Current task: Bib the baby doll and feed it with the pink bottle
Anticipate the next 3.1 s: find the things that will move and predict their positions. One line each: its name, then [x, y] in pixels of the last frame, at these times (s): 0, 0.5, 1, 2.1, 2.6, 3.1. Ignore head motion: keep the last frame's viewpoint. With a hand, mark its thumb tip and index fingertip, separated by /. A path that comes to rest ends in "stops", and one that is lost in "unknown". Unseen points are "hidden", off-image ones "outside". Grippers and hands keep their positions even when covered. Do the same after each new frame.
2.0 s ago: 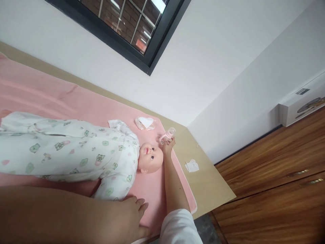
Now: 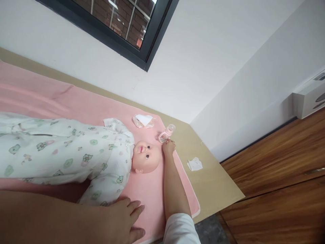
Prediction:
pink baby bottle: [166, 135] [166, 135] [166, 135] [165, 134] [152, 120] [127, 123]
clear bottle cap: [171, 128] [171, 128] [171, 128] [171, 130] [170, 117] [143, 120]
right hand: [166, 142]/[166, 139] [167, 142]/[166, 140] [166, 142]/[165, 140] [167, 129]/[173, 125] [166, 118]/[172, 111] [135, 126]/[144, 109]

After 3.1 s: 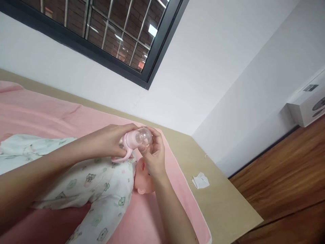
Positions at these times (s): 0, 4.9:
pink baby bottle: [129, 141] [87, 124]
clear bottle cap: [145, 137] [163, 155]
left hand: [125, 151]/[137, 137] [146, 143]/[148, 142]
right hand: [137, 145]/[146, 128] [150, 153]/[148, 158]

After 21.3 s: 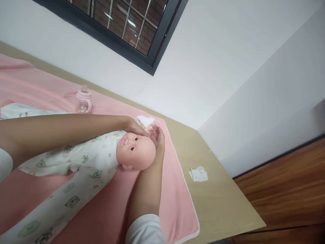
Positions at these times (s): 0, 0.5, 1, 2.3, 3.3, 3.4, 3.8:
white cloth bib: [146, 121] [146, 121] [146, 121] [133, 117] [117, 110] [115, 106] [117, 139]
baby doll in printed pajamas: [79, 155] [83, 156] [84, 156] [54, 139] stops
right hand: [157, 126]/[155, 124] [152, 127]/[150, 125] [152, 127]/[150, 126] [137, 111]/[137, 106] [122, 107]/[126, 90] [126, 106]/[131, 89] [150, 118]/[151, 113]

